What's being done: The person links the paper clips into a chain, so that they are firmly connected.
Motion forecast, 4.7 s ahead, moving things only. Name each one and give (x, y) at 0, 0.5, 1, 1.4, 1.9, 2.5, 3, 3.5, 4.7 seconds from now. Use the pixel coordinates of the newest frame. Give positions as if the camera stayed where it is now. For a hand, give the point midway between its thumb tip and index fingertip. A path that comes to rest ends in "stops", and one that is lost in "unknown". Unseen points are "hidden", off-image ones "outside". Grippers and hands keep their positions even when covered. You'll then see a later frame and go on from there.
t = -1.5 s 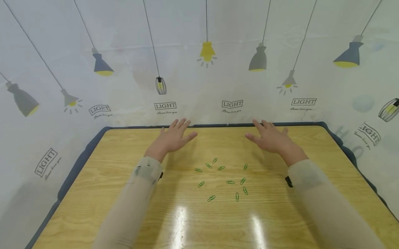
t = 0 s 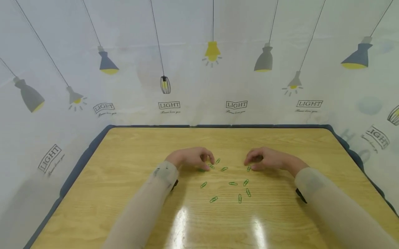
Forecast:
green paper clip: (211, 167) (212, 166) (210, 168) (215, 145) (219, 142) (225, 142) (226, 141) (226, 145) (226, 149)
green paper clip: (249, 168) (249, 168) (249, 169) (244, 145) (236, 134) (230, 135) (228, 137) (230, 141) (228, 145)
left hand: (212, 165) (212, 164) (209, 164) (214, 144) (218, 139) (223, 139) (224, 138) (225, 142) (226, 145)
right hand: (245, 164) (246, 166) (247, 166) (241, 146) (234, 132) (231, 134) (230, 135) (231, 139) (230, 145)

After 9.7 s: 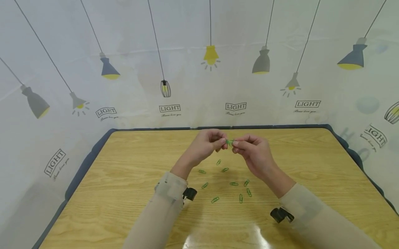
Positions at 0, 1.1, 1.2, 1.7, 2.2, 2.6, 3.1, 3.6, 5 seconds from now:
green paper clip: (246, 183) (246, 183) (246, 183) (246, 183) (246, 183) (247, 183) (244, 159) (232, 141) (233, 139)
right hand: (234, 140) (231, 142) (232, 143) (234, 150) (245, 176) (245, 180) (244, 158) (232, 140) (232, 139)

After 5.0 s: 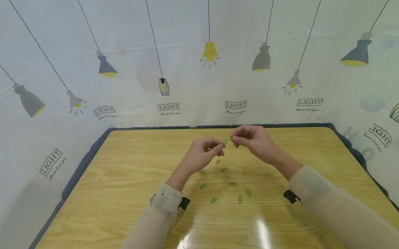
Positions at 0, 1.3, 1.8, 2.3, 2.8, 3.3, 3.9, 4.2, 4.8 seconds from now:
green paper clip: (231, 138) (225, 141) (227, 143) (228, 148) (231, 151) stops
green paper clip: (248, 193) (248, 193) (248, 193) (251, 193) (247, 173) (240, 147) (235, 148) (233, 151) (233, 153)
left hand: (223, 145) (223, 142) (224, 145) (226, 150) (228, 152) stops
right hand: (231, 138) (239, 162) (246, 188) (249, 189) (246, 172) (239, 147) (235, 146) (233, 149) (233, 150)

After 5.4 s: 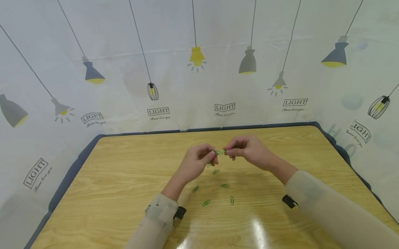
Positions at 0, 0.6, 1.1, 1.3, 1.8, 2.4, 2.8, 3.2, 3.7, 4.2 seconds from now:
green paper clip: (223, 152) (221, 147) (220, 147) (219, 147) (216, 148) (216, 149) stops
green paper clip: (232, 200) (232, 200) (232, 200) (232, 200) (232, 200) (232, 200) (232, 200) (232, 202) (229, 190) (220, 146)
right hand: (225, 150) (223, 145) (222, 146) (223, 147) (226, 164) (229, 188) (230, 195) (231, 198) (228, 188) (221, 145)

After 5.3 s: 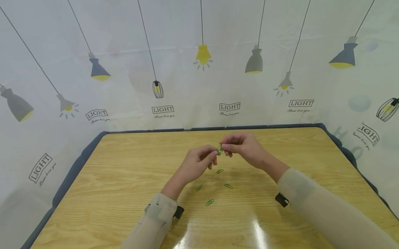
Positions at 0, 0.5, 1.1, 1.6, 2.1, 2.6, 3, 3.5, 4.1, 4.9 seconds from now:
green paper clip: (221, 148) (225, 142) (220, 144) (219, 143) (217, 142) (216, 144) (214, 143) (212, 145) (213, 148) (216, 150)
green paper clip: (229, 186) (229, 186) (229, 186) (229, 186) (229, 186) (229, 186) (229, 186) (226, 186) (228, 157) (219, 143)
left hand: (218, 153) (217, 153) (221, 146) (219, 147) (217, 145) (216, 147) (214, 145) (212, 148) (214, 150) (215, 153)
right hand: (221, 144) (225, 141) (221, 141) (220, 141) (223, 150) (224, 174) (225, 179) (227, 183) (224, 155) (219, 141)

